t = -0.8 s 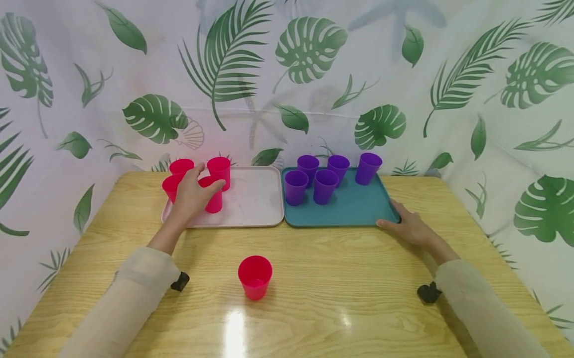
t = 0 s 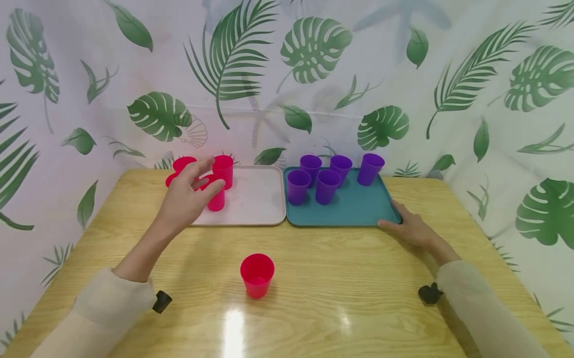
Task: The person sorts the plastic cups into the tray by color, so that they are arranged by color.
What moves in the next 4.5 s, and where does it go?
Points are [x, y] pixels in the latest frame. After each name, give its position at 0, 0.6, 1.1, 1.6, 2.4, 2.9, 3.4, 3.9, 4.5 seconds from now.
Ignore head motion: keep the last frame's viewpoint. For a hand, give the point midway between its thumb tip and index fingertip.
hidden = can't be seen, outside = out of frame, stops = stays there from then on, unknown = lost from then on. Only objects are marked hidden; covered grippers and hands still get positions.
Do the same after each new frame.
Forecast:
red plastic cup: [257, 274] [257, 274] [257, 274] [257, 275] [259, 260] [264, 220] [255, 189] [257, 178] [254, 182]
left hand: [233, 171] [258, 217] [270, 246] [277, 256] [278, 244] [281, 205] [270, 175] [270, 166] [267, 170]

